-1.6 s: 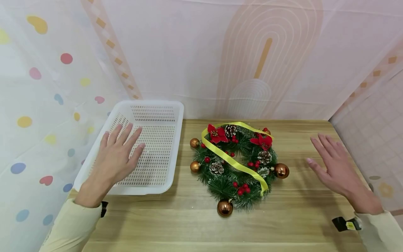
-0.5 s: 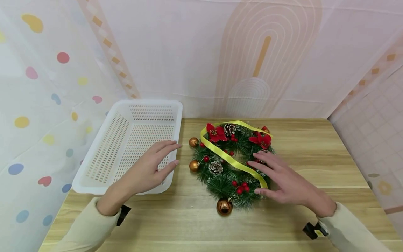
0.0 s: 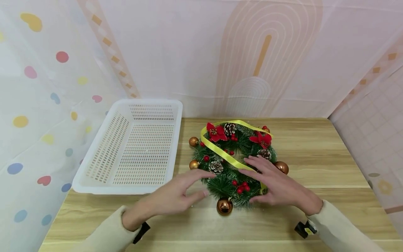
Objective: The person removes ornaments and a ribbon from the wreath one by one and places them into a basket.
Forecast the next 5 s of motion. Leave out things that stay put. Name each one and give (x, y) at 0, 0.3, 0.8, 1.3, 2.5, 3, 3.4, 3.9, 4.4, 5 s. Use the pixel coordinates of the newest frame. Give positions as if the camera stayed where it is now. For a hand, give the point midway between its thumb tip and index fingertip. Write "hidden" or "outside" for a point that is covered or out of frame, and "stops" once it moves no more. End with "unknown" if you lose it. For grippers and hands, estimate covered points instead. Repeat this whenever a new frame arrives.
large shiny copper bauble: (224, 207) (224, 207) (224, 206) (225, 207) (227, 204) (230, 200) (236, 197) (239, 193) (239, 190) (235, 187)
left hand: (204, 184) (214, 194) (217, 202) (219, 205) (222, 204) (225, 199) (232, 196) (234, 194) (234, 189) (231, 187)

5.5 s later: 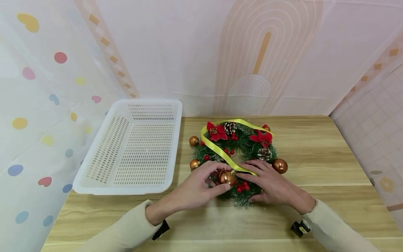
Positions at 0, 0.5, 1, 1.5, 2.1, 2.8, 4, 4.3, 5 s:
large shiny copper bauble: (227, 178) (205, 163) (180, 154) (164, 147) (152, 146) (141, 171) stops
left hand: (221, 177) (200, 163) (175, 153) (160, 147) (147, 145) (143, 145) (161, 151) (167, 155) (189, 171)

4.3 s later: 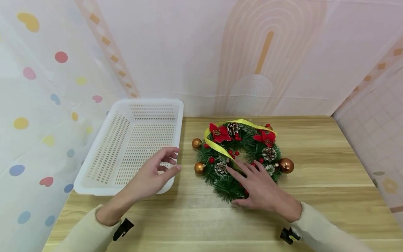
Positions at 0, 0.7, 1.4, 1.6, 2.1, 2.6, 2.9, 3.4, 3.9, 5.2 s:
small matte gold bauble: (200, 167) (200, 167) (208, 176) (209, 177) (208, 177) (207, 176) (207, 174) (207, 174) (207, 173) (200, 162)
left hand: (173, 159) (196, 175) (204, 177) (204, 177) (204, 175) (203, 176) (203, 174) (203, 173) (203, 172) (197, 161)
right hand: (220, 184) (229, 183) (239, 186) stops

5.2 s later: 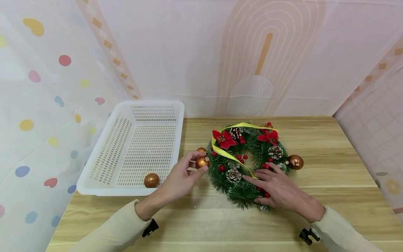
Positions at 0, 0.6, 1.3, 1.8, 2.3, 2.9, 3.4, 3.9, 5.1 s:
small matte gold bauble: (201, 162) (189, 155) (170, 149) (161, 147) (153, 145) (147, 143) (147, 144) (116, 162) (116, 162)
left hand: (198, 162) (185, 154) (166, 149) (157, 145) (149, 143) (143, 141) (143, 141) (143, 140) (166, 151)

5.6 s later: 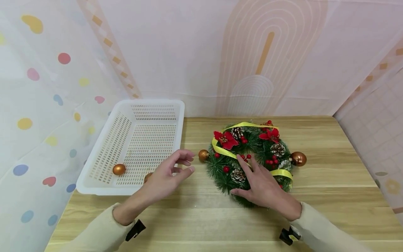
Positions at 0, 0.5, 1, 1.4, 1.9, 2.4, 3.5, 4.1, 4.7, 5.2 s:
small glittery gold bauble: (203, 155) (203, 155) (203, 155) (203, 155) (205, 172) (205, 175) (203, 176) (205, 178) (210, 179) (212, 178)
left hand: (186, 162) (198, 169) (201, 171) (201, 170) (200, 169) (200, 172) (199, 174) (201, 176) (206, 178) (207, 177)
right hand: (225, 171) (224, 171) (227, 175) (229, 178) (233, 182) stops

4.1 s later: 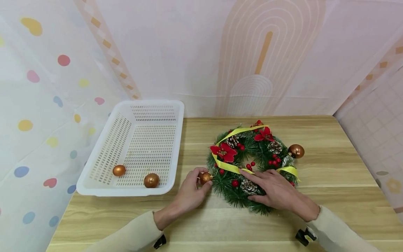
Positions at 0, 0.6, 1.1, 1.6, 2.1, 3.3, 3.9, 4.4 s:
small glittery gold bauble: (205, 178) (210, 179) (211, 179) (214, 177) (211, 172) (218, 172) (216, 169) (214, 167)
left hand: (201, 177) (205, 178) (207, 177) (209, 177) (207, 172) (214, 172) (212, 167) (210, 167)

